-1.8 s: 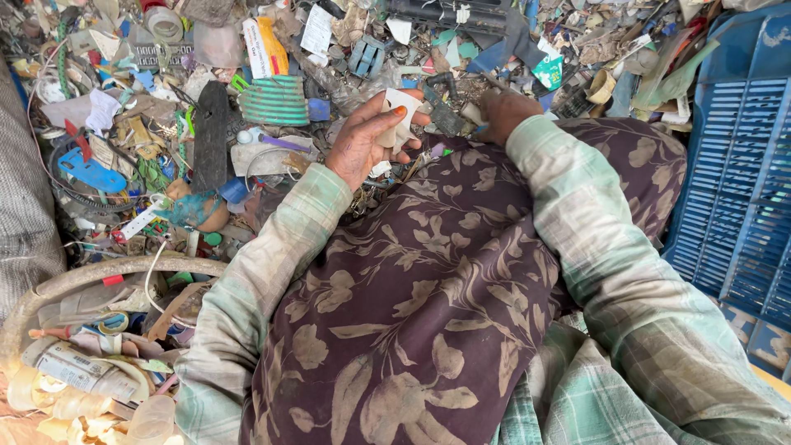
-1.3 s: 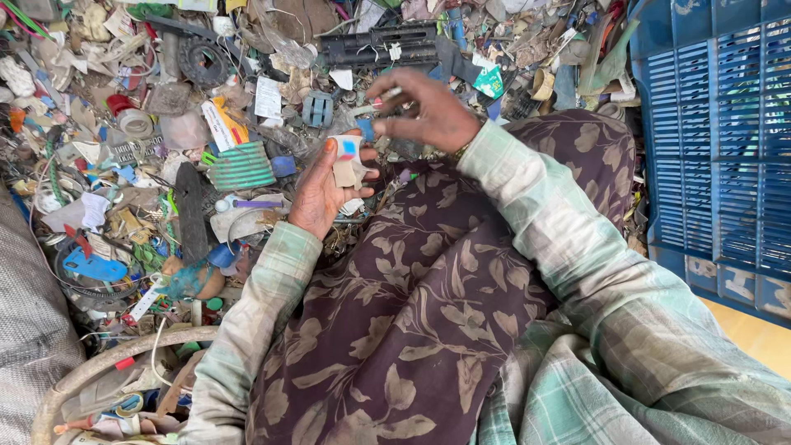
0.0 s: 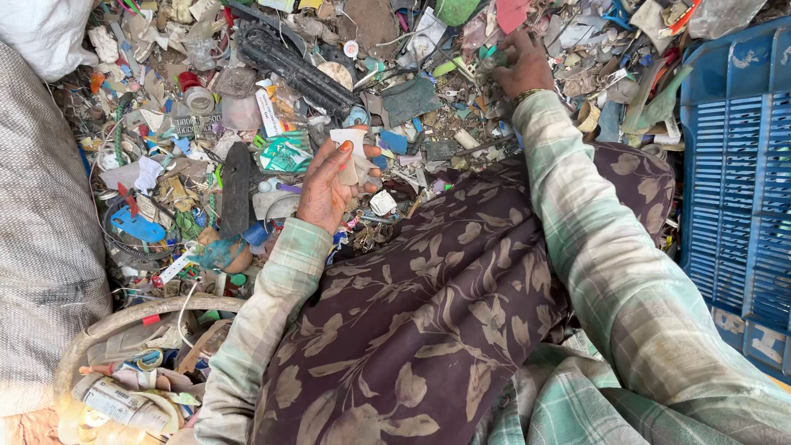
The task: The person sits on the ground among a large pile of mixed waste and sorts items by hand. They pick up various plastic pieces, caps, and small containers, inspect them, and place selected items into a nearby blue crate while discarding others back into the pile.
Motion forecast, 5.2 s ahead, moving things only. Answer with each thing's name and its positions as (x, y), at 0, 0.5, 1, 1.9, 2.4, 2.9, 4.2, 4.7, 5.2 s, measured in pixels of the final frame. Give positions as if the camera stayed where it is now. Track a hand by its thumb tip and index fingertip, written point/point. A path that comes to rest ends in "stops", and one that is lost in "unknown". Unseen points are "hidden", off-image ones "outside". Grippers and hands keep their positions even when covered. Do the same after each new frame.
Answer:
white plastic piece: (349, 151) (351, 151) (354, 143) (325, 128) (344, 132) hidden hidden hidden hidden
teal bottle cap: (488, 52) (446, 81) (389, 122) (345, 137) (364, 150) (365, 190) (329, 183) (339, 181) (341, 179)
bright blue plastic piece: (393, 141) (393, 141) hidden hidden (370, 122) (361, 158) (332, 150) (339, 146) (336, 145)
pink plastic piece: (510, 14) (510, 14) (510, 14) (510, 14) (510, 14) (510, 14) (496, 38) hidden hidden
left hand: (342, 144)/(361, 128) (347, 148)/(363, 129) (341, 133)/(362, 115) (331, 133)/(335, 118) (353, 139)/(357, 124) (371, 145)/(372, 148) (330, 134)/(332, 135) (338, 134)/(342, 130) (338, 136)/(344, 129)
right hand: (487, 66)/(501, 51) (478, 80)/(472, 57) (395, 127)/(380, 115) (376, 162)/(382, 127) (389, 124)/(382, 102) (369, 175)/(361, 129) (492, 43)/(513, 35) (468, 93)/(481, 90) (473, 83)/(482, 66)

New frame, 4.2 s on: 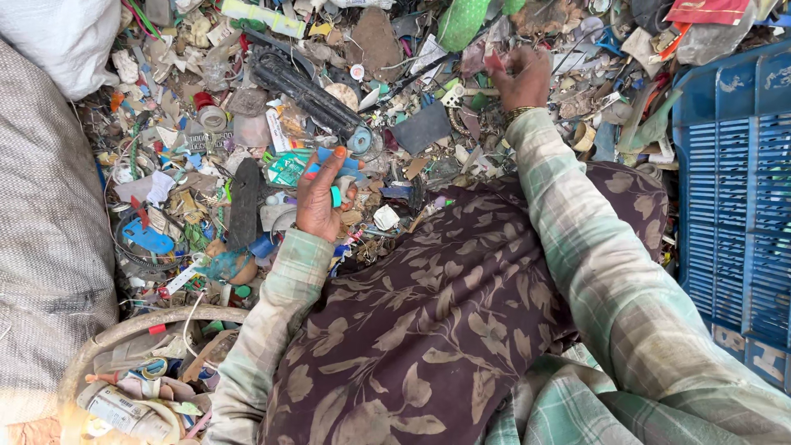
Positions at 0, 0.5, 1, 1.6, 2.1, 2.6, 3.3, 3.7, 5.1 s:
teal bottle cap: (335, 197) (344, 195) (346, 193) (344, 189) (349, 182) hidden hidden hidden hidden
bright blue plastic piece: (339, 164) (346, 160) (345, 158) (350, 157) (351, 151) (343, 149) hidden hidden hidden
pink plastic piece: (494, 62) hidden hidden hidden (392, 163) (365, 172) hidden hidden hidden
left hand: (337, 150)/(338, 150) (344, 149)/(348, 146) (344, 151)/(350, 145) (345, 151)/(351, 143) (345, 145)/(350, 144) (349, 140)/(344, 136) (340, 136)/(337, 117) (353, 133)/(325, 110) (377, 166)/(381, 143)
right hand: (491, 66)/(510, 59) (469, 113)/(481, 111) (473, 104)/(481, 88) (423, 177)/(412, 155) (397, 145)/(391, 134) (367, 136)/(353, 127) (362, 136)/(354, 134) (372, 125)/(353, 123) unknown

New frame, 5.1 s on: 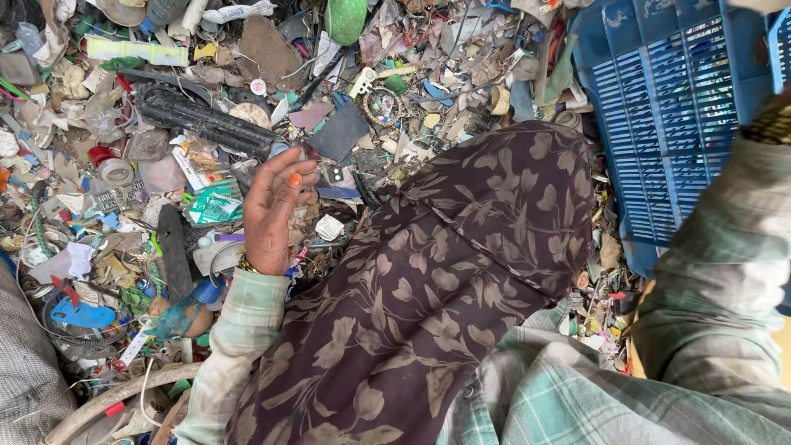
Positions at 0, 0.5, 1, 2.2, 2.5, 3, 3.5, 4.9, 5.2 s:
translucent grey plastic piece: hidden hidden hidden (290, 183) (300, 176) (331, 178) (310, 169) (276, 169) (278, 169)
tan plastic shard: hidden hidden hidden hidden (422, 33) (323, 187) (304, 181) (275, 186) (277, 185)
flat indigo plastic piece: hidden hidden hidden hidden hidden hidden hidden (331, 195) (346, 140)
left hand: (294, 178)/(295, 152) (279, 174)/(283, 153) (257, 182)/(264, 165) (290, 184)/(288, 156) (294, 176)/(296, 145) (322, 183)/(330, 155) (291, 169)/(303, 142) (258, 170)/(263, 144) (255, 171)/(262, 144)

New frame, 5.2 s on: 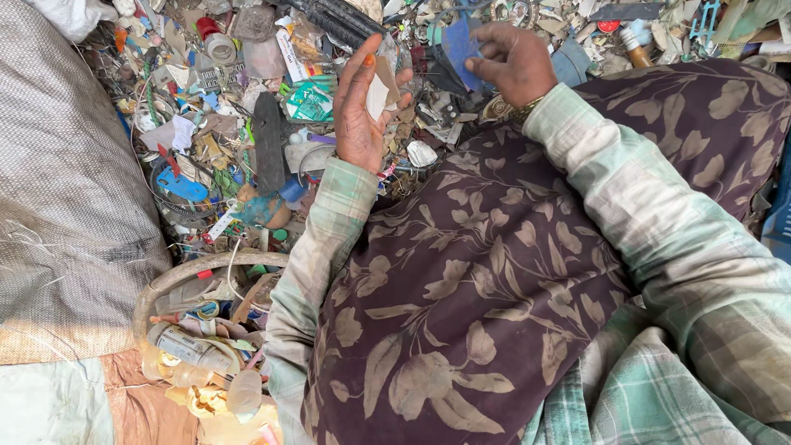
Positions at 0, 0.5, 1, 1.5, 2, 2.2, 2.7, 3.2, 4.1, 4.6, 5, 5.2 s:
flat indigo plastic piece: (462, 52) (382, 89) (404, 96) (378, 100) (354, 104) (344, 106) (355, 102) (358, 99) (353, 102) (357, 99) stops
left hand: (365, 69)/(374, 39) (366, 69)/(385, 48) (389, 78)/(409, 60) (432, 90)/(436, 63) unknown
right hand: (463, 68)/(464, 41) (462, 141)/(444, 117) (433, 89)/(438, 86) (625, 36)/(644, 16) (385, 141)/(375, 104) (431, 128)/(423, 89) outside (630, 31)/(625, 16) (590, 31)/(605, 3) (576, 12)/(575, 9) (539, 44)/(546, 28) (545, 11)/(541, 8)

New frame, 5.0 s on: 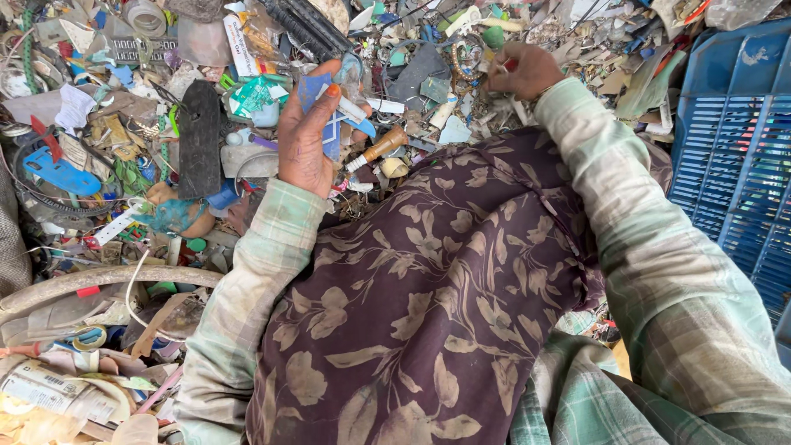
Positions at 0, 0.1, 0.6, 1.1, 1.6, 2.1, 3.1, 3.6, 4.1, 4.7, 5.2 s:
flat indigo plastic piece: (320, 111) (323, 112) (333, 85) (349, 66) hidden hidden hidden hidden hidden hidden hidden
pale blue plastic shard: (455, 130) (455, 130) (455, 130) (455, 130) (455, 130) (455, 130) (455, 130) (455, 130) (455, 130) (438, 75) (349, 119)
flat off-white strip: (569, 104) (569, 104) (569, 104) (569, 104) (569, 104) (569, 104) (448, 100) hidden hidden hidden hidden
left hand: (332, 90)/(334, 64) (336, 92)/(339, 66) (346, 76)/(342, 46) (326, 78)/(338, 34) (297, 88)/(303, 57) (315, 81)/(328, 61) (342, 100)/(357, 88) (336, 99)/(351, 87) (349, 98)/(362, 83) (341, 95)/(359, 83) (317, 83)/(339, 68)
right hand: (486, 89)/(493, 76) (496, 61)/(492, 57) (429, 43)/(398, 62) (358, 87)/(363, 66) unknown

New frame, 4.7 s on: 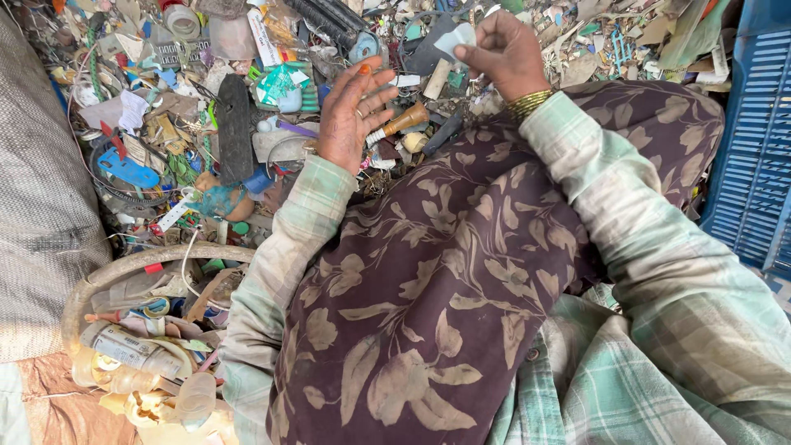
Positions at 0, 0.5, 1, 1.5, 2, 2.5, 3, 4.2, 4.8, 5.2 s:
long black plastic part: (328, 19) (328, 19) (328, 19) (328, 19) (328, 19) (328, 19) (228, 3) hidden hidden hidden
green cactus toy: hidden hidden hidden hidden outside outside (312, 80) (159, 212) stops
orange round pot: hidden hidden hidden hidden hidden hidden outside (98, 172) stops
crumpled white bag: hidden hidden hidden hidden hidden hidden outside (252, 26) stops
pale blue plastic shard: (455, 41) (366, 95) (338, 80) (324, 92) (354, 83) (305, 127) (260, 172) (378, 128) (385, 110) (368, 101)
small brown bottle: (403, 121) (403, 121) (359, 141) hidden hidden hidden hidden hidden hidden hidden
black shoe sole: (235, 127) (235, 127) (226, 129) (211, 127) (211, 127) (211, 127) hidden hidden hidden hidden
left hand: (357, 71)/(376, 59) (333, 61)/(355, 45) (297, 58)/(313, 30) (288, 73)/(300, 46) (328, 64)/(341, 44) (279, 114)/(290, 95) (237, 165)/(241, 141) (366, 96)/(388, 93) (379, 76)/(396, 89) (352, 76)/(373, 75)
right hand: (456, 50)/(474, 44) (528, 46)/outside (363, 145)/(374, 89) (455, 22)/(448, 4) (494, 48)/outside outside (305, 80)/(293, 38) (465, 33)/(460, 8) (460, 30)/(459, 16) (424, 74)/(426, 56)

